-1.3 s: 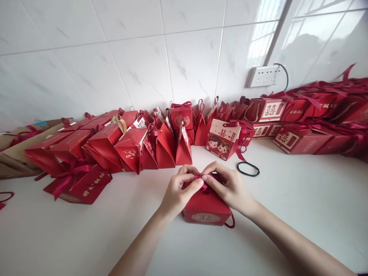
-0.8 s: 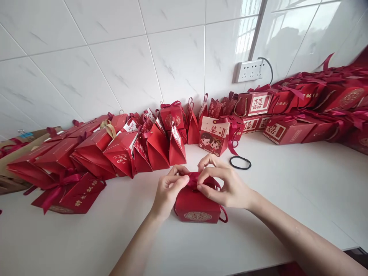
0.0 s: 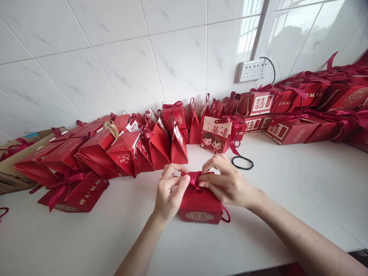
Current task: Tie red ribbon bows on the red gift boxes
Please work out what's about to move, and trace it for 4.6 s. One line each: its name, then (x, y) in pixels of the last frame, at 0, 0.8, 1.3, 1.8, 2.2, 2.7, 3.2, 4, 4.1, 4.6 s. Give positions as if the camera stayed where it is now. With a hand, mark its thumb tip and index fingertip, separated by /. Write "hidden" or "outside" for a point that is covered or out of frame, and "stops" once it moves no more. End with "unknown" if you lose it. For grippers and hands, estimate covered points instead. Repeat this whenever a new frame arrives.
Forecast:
left hand: (186, 175)/(183, 197) (186, 176)/(189, 185) (187, 177)/(192, 184) (186, 184)/(188, 186) (185, 186)/(188, 188) (184, 193)/(185, 197) (182, 192)/(182, 197) (190, 193)/(174, 214) (192, 200)/(176, 215) (194, 190)/(181, 214)
right hand: (202, 181)/(198, 184) (210, 181)/(207, 186) (216, 189)/(213, 197) (209, 202)/(207, 196) (208, 203)/(205, 200) (209, 188)/(210, 200) (214, 182)/(217, 192) (186, 175)/(195, 182) (186, 181)/(194, 186) (191, 176)/(199, 181)

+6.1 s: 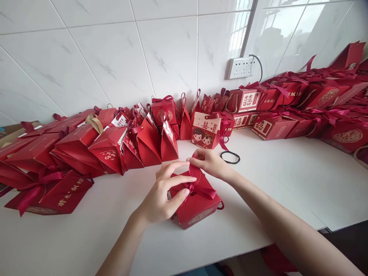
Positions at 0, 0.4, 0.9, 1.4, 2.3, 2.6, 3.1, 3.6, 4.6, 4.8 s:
red gift box with gold emblem and ribbon bow: (195, 199) (193, 199) (195, 198) (193, 197) (192, 202) (192, 202) (193, 202) (191, 203) (171, 206) (174, 200)
left hand: (185, 188)/(196, 182) (187, 188)/(192, 172) (185, 187)/(187, 173) (163, 171)/(161, 175) (172, 188)/(162, 208) (169, 191)/(159, 209) (172, 193)/(165, 207) (161, 186)/(160, 191) (129, 184)/(137, 173) (170, 167)/(166, 159)
right hand: (186, 157)/(197, 162) (206, 199)/(228, 198) (208, 188)/(223, 185) (201, 185)/(219, 191) (200, 186)/(215, 192) (201, 184)/(215, 188) (206, 184)/(220, 184) (218, 197)/(223, 202) (192, 165)/(192, 175) (193, 166)/(194, 177)

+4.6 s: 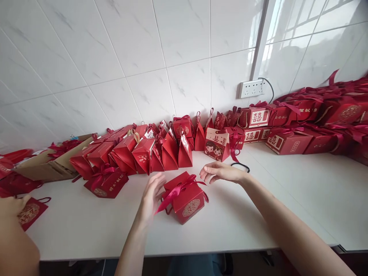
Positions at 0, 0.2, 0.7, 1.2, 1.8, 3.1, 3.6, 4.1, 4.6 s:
red gift box with gold emblem and ribbon bow: (185, 198) (187, 194) (197, 177) (191, 175) (194, 173) (195, 178) stops
left hand: (157, 177)/(161, 172) (186, 169)/(183, 163) (183, 162)/(185, 160) (191, 169)/(193, 169) (192, 170)/(197, 171) stops
right hand: (202, 168)/(202, 178) (202, 168)/(204, 180) (203, 159)/(207, 162) (186, 189)/(183, 184) (189, 187)/(186, 189) (202, 176)/(202, 179) (204, 179)/(208, 178) (203, 179)/(206, 179) (208, 191)/(212, 190)

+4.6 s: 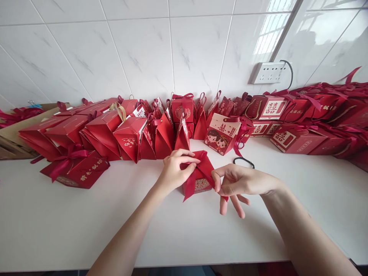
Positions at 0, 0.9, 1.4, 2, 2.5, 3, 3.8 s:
red gift box with gold emblem and ribbon bow: (197, 173) (193, 175) (193, 172) (193, 172) (194, 173) (192, 172) (199, 153)
left hand: (194, 163)/(201, 163) (181, 156)/(170, 165) (178, 155)/(170, 166) (177, 156)/(172, 169) (181, 155)/(169, 169) (174, 151)/(170, 167) (192, 178)/(184, 187)
right hand: (217, 194)/(221, 193) (202, 152)/(211, 165) (207, 153)/(213, 166) (206, 154)/(211, 166) (205, 150)/(211, 166) (215, 154)/(211, 152) (209, 165)/(212, 134)

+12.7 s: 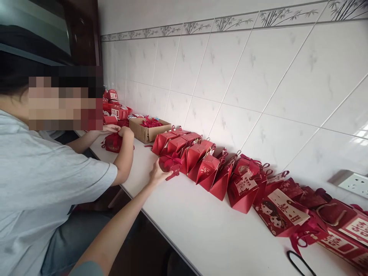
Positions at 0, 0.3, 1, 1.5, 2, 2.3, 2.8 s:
red gift box with gold lettering and ribbon bow: (170, 165) (210, 217) (252, 224) (254, 221) (255, 222) (258, 222) (253, 223)
left hand: (172, 171)/(160, 159) (207, 227)/(198, 195) (232, 192)/(231, 196) (237, 205)/(238, 206) (222, 181)/(220, 182) (211, 173)/(211, 176) (240, 202)/(237, 202)

